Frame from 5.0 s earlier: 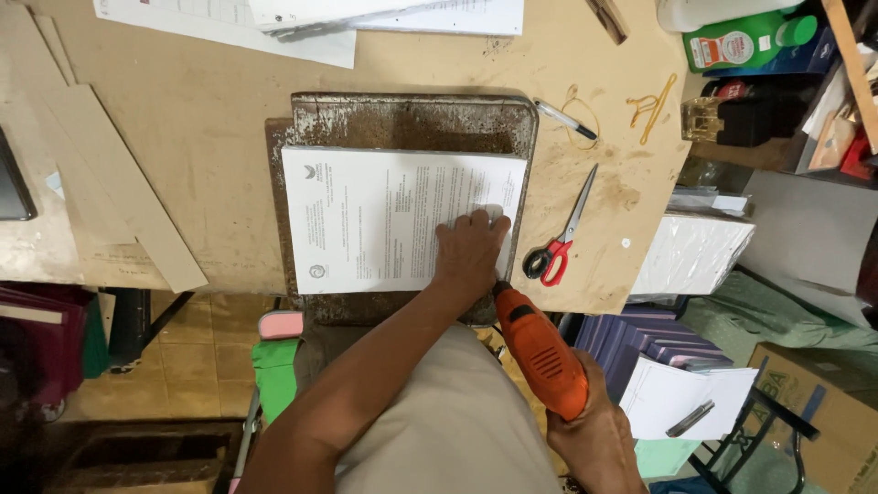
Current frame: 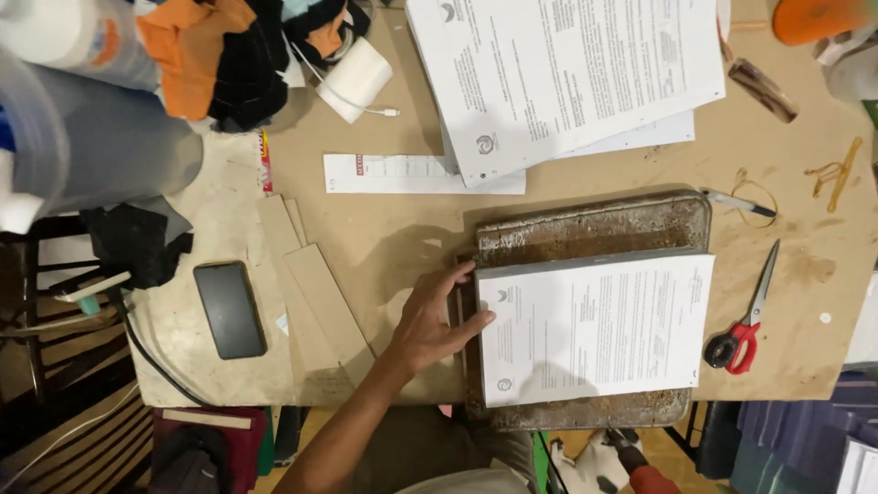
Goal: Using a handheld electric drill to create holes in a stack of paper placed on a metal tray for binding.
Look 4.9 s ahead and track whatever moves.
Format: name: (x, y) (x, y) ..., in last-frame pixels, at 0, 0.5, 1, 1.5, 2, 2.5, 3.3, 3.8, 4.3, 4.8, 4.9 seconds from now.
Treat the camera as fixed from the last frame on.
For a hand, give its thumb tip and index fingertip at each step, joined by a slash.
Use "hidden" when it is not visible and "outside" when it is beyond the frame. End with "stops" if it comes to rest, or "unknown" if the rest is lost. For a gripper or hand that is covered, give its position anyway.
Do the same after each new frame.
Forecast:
left hand: (489, 319)/(471, 263) (489, 331)/(482, 297) (495, 387)/(498, 359) (490, 391)/(501, 351) (491, 390)/(501, 350) (490, 384)/(501, 344) (477, 369)/(505, 350) (481, 369)/(507, 350) stops

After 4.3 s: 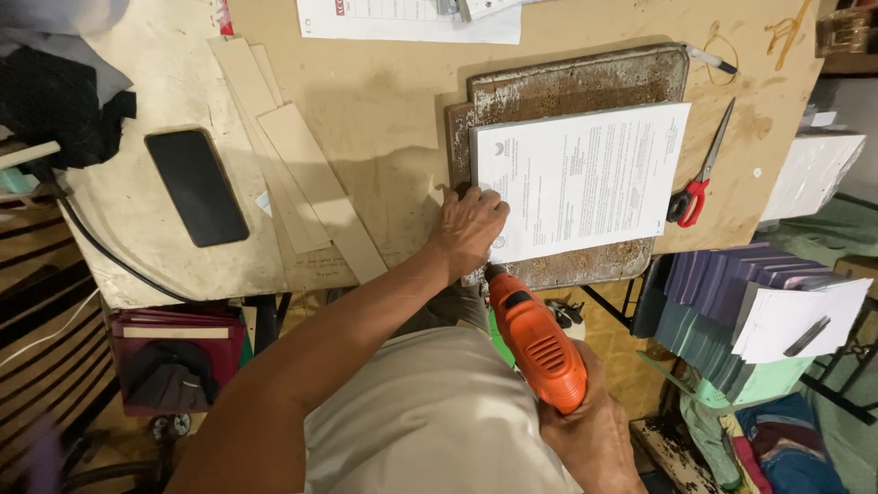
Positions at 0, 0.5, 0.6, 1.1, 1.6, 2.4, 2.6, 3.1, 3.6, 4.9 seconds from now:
orange electric drill: (538, 342) (533, 339) (533, 338) (531, 337) (542, 347) (684, 370) (700, 357) (709, 331) (711, 330) (717, 325)
left hand: (478, 236)/(499, 212) (479, 237)/(498, 213) (480, 239)/(498, 212) (483, 243)/(499, 213) (476, 232)/(498, 220) (499, 264)/(494, 211) (513, 250)/(518, 247) (550, 298)/(553, 256) (574, 289)/(579, 248) (571, 285)/(574, 246)
right hand: (547, 401)/(563, 344) (546, 400)/(565, 335) (546, 399)/(567, 333) (551, 395)/(574, 328) (552, 412)/(577, 345) (678, 420)/(705, 383) (701, 411)/(724, 375) (717, 382)/(747, 338) (722, 382)/(743, 334) (724, 374)/(736, 325)

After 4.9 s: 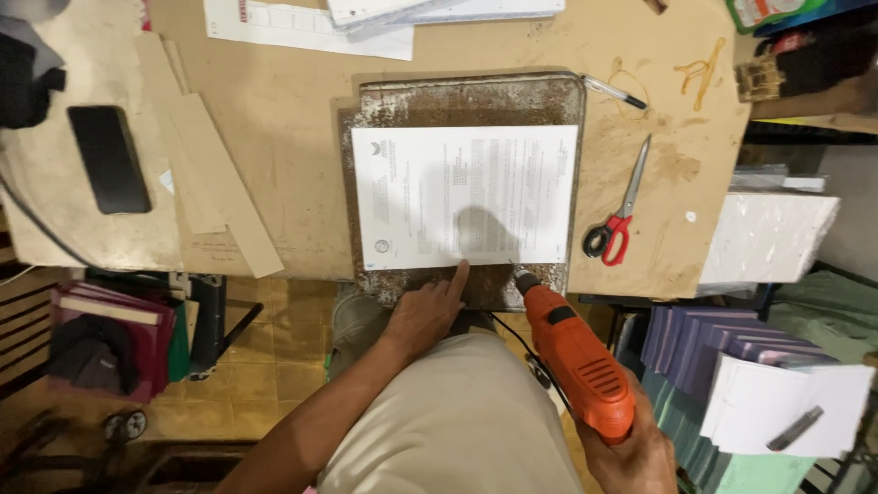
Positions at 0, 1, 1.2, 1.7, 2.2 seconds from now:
left hand: (461, 305)/(465, 263) (450, 307)/(465, 266) (460, 306)/(465, 265) (452, 303)/(454, 264) (423, 305)/(417, 267)

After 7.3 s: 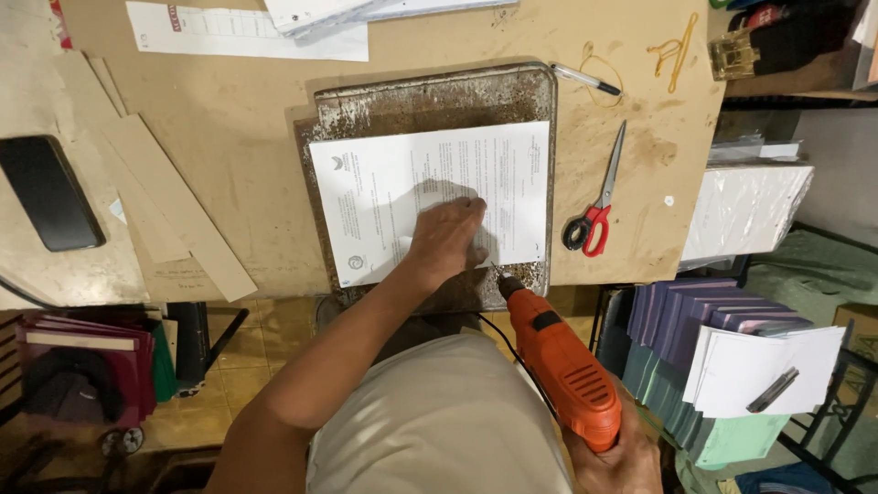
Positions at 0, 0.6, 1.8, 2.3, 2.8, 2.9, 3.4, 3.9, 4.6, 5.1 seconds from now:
orange electric drill: (564, 365) (564, 363) (548, 340) (546, 334) (540, 327) (540, 326) (533, 321) (535, 329) (609, 395) (558, 399)
left hand: (485, 252)/(475, 221) (488, 253)/(476, 216) (475, 242)/(478, 213) (475, 244)/(480, 203) (473, 241)/(481, 213) (471, 240)/(480, 217) (478, 247)/(479, 219) (478, 245)/(478, 215) (503, 261)/(480, 209) (462, 223)/(460, 224)
right hand: (567, 421)/(602, 371) (563, 421)/(602, 371) (552, 400)/(585, 336) (557, 396)/(584, 332) (551, 393)/(575, 324) (552, 394)/(575, 323) (555, 384)/(567, 314) (559, 393)/(570, 320) (588, 455)/(628, 399) (561, 425)/(602, 378)

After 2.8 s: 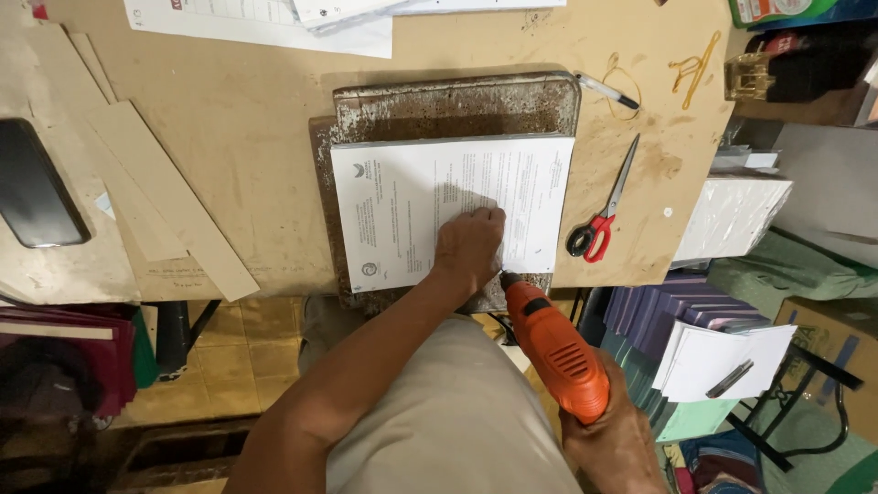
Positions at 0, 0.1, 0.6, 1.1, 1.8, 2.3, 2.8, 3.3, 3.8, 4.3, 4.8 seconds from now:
orange electric drill: (557, 347) (557, 346) (550, 341) (551, 348) (618, 412) (566, 410) (526, 405) (518, 395) stops
left hand: (486, 251)/(495, 223) (485, 250)/(494, 227) (491, 256)/(493, 228) (491, 255)/(492, 224) (517, 274)/(495, 221) (482, 238)/(477, 236) (420, 254)/(431, 250) (419, 247)/(430, 245) (420, 247)/(430, 243) (407, 271)/(436, 248) (403, 270)/(442, 239)
right hand: (568, 412)/(590, 345) (569, 413)/(590, 344) (572, 404)/(583, 336) (574, 411)/(585, 341) (598, 468)/(634, 415) (569, 435)/(607, 390) (525, 465)/(550, 407) (512, 454)/(539, 393) (513, 457)/(540, 394) stops

